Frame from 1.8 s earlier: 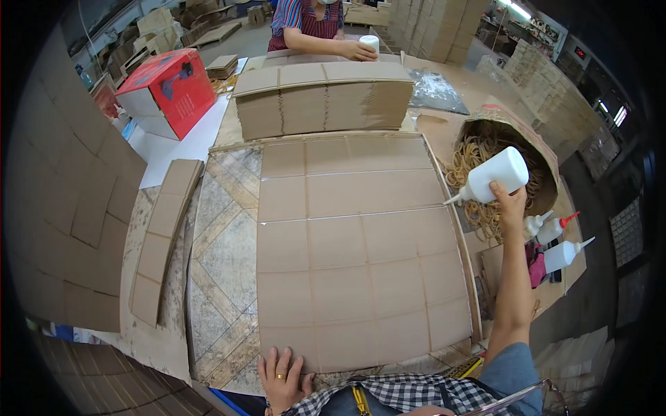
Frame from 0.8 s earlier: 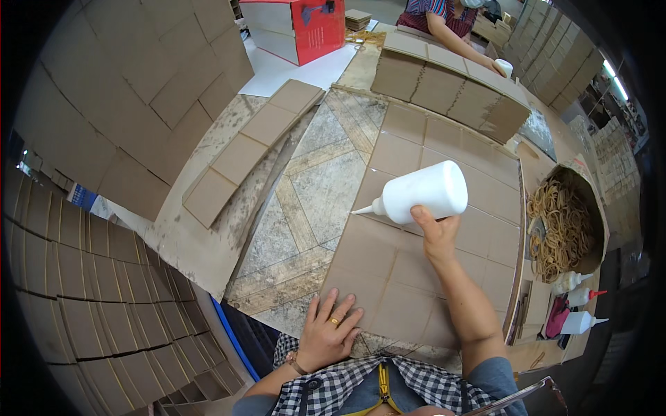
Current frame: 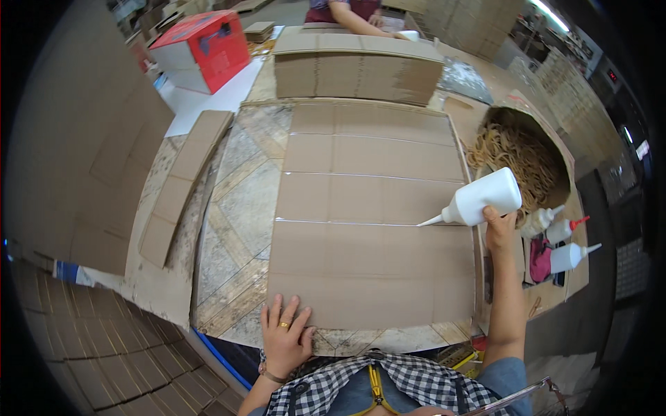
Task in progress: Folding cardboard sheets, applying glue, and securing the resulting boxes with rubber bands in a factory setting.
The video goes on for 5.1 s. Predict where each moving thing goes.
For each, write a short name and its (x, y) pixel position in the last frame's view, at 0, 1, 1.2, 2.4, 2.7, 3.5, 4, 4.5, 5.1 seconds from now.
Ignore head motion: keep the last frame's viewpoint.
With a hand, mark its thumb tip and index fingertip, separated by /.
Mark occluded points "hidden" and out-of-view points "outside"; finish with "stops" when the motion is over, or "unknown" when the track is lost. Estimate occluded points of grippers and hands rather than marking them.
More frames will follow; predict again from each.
large white glue bottle: (484, 198) (468, 207) (390, 226) (489, 248) (527, 252) (484, 179) (456, 110) (455, 114) (485, 237)
right hand: (485, 208)/(492, 187) (476, 215)/(478, 193) (399, 237)/(406, 211) (488, 267)/(496, 234) (523, 267)/(532, 238) (491, 177)/(492, 172) (443, 101)/(474, 112) (442, 107)/(474, 117) (473, 236)/(501, 231)

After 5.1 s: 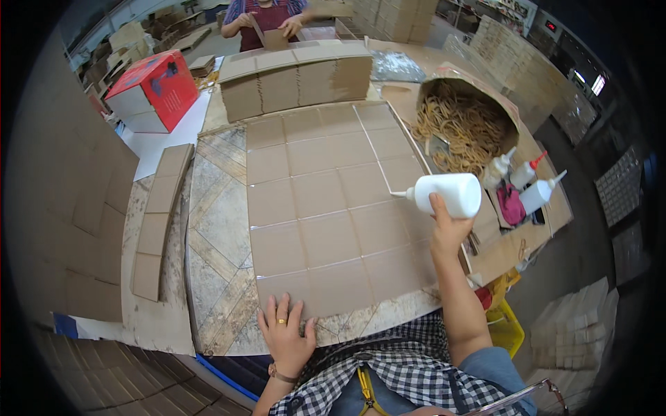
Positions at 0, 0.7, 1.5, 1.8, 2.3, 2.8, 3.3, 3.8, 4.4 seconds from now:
large white glue bottle: (445, 194) (499, 295) (370, 108) (355, 96) (362, 115) (412, 212) (442, 304) (466, 253) (330, 113)
right hand: (433, 195)/(460, 185) (498, 302)/(512, 286) (361, 101)/(387, 104) (342, 91)/(374, 94) (347, 115)/(382, 108) (399, 217)/(424, 199) (429, 316)/(453, 290) (466, 264)/(480, 243) (318, 108)/(344, 103)

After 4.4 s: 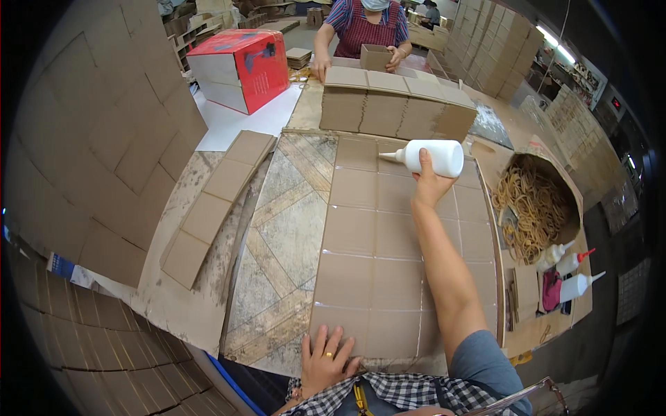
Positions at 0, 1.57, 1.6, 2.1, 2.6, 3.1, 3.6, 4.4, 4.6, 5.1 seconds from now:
large white glue bottle: (432, 158) (438, 288) (439, 295) (435, 368) (484, 352) (543, 296) (525, 200) (507, 168) (512, 178) (528, 218)
left hand: (357, 360)/(351, 341) (344, 353)/(348, 338) (343, 353)/(348, 338) (338, 351)/(342, 337) (337, 351)/(341, 336) (336, 354)/(339, 337) (330, 358)/(331, 342) (337, 360)/(335, 341) (337, 358)/(335, 340) (333, 357)/(333, 343)
right hand: (424, 150)/(446, 152) (425, 289)/(453, 269) (426, 298)/(453, 277) (417, 376)/(441, 352) (492, 359)/(499, 336) (549, 295)/(547, 288) (522, 192)/(535, 198) (496, 160)/(518, 172) (503, 172)/(524, 184) (516, 213)/(538, 222)

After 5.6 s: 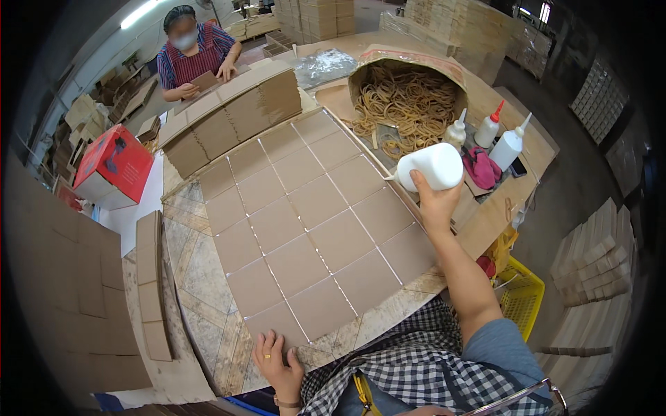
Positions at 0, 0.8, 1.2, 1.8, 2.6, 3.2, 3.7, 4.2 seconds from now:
large white glue bottle: (430, 167) (486, 245) (501, 266) (535, 195) (516, 189) stops
creased cardboard strip forming box walls: (344, 294) (344, 294) (344, 294) (344, 294) (344, 294) (341, 292) (355, 326) (348, 334)
square cardboard base panel: (442, 184) (442, 184) (442, 184) (442, 184) (442, 184) (438, 181) (361, 284) (307, 343)
left hand: (293, 350)/(281, 339) (287, 349)/(281, 336) (284, 347)/(279, 336) (281, 350)/(274, 336) (284, 352)/(283, 333) (281, 352)/(281, 336) (317, 392)/(316, 382) (290, 377)/(298, 370)
right hand: (413, 172)/(446, 158) (468, 252)/(499, 231) (483, 276)/(509, 253) (548, 204)/(533, 187) (507, 199)/(492, 198) (433, 193)/(444, 162) (388, 269)/(379, 265) (333, 336)/(326, 336)

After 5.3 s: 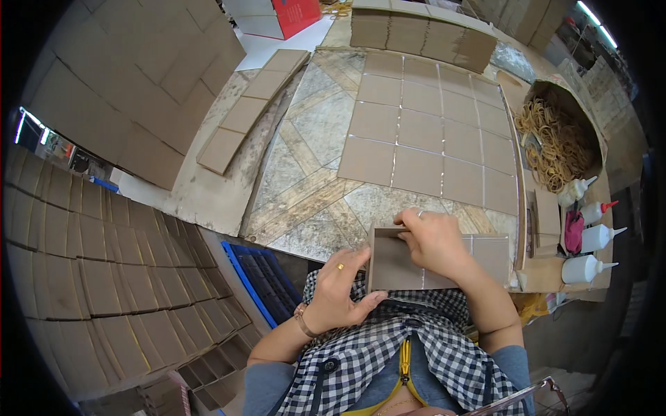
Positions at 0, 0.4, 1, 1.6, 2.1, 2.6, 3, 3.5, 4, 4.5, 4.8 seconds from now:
creased cardboard strip forming box walls: (421, 272) (442, 260) (475, 267) (489, 256) (491, 255) (497, 253) (501, 252) (503, 252) (492, 248) (480, 244) (469, 238)
square cardboard base panel: (391, 232) (411, 234) (443, 232) (464, 228) (459, 219) (460, 219) (458, 219) (457, 217) (464, 219) (465, 218) hidden
left hand: (380, 291)/(367, 243) (381, 279)/(390, 229) (404, 252)/(426, 211) (449, 217)/(440, 211) (444, 214)/(436, 212) (444, 213)/(435, 213) (437, 212)/(433, 212) (433, 214)/(435, 213) (441, 217)/(443, 209) (446, 221)/(449, 204) (429, 208)/(435, 184)
right hand: (404, 238)/(406, 222) (505, 266)/(494, 264) (495, 299)/(503, 284) (513, 279)/(520, 267) (514, 280)/(520, 268) (516, 280)/(522, 267) (515, 279)/(520, 268) (490, 276)/(510, 249) (488, 277)/(508, 245) (484, 278)/(501, 245) (460, 282)/(468, 248)

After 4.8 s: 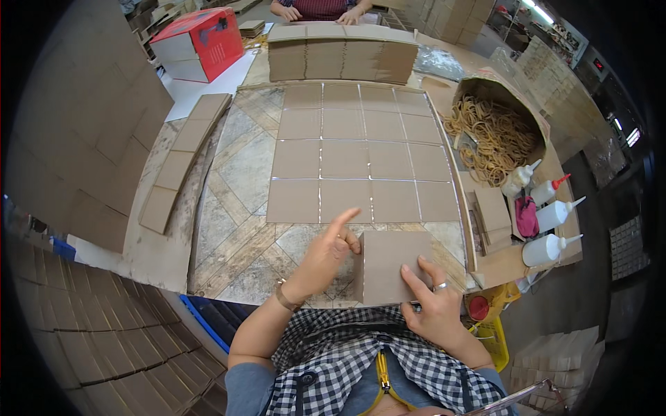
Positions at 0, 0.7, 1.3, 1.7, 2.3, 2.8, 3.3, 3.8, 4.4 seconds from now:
creased cardboard strip forming box walls: (395, 267) (420, 256) (406, 267) (406, 267) (407, 271) (404, 259) (414, 257) (439, 266) (458, 263)
tan rubber band: hidden (468, 169) (354, 240) (396, 226) (388, 247) (386, 224) (377, 223) (403, 234) (423, 235)
pink cloth-wrapped mallet: (526, 216) (526, 216) (526, 216) (526, 216) (526, 216) (526, 216) (526, 216) (526, 216) (479, 190)
left hand: (352, 242)/(358, 215) (361, 265)/(367, 242) (357, 250)/(358, 234) (335, 229)/(332, 239) (350, 249)/(353, 227) (344, 229)/(351, 220) (355, 269)/(341, 220) (384, 256)/(378, 244) (412, 254)/(403, 241)
right hand: (407, 301)/(405, 270) (469, 178)/(470, 176) (363, 244)/(357, 235) (451, 217)/(454, 207) (421, 245)/(411, 226) (423, 222)/(409, 214) (410, 282)/(416, 263) (476, 210)/(472, 213) (484, 226)/(492, 211)

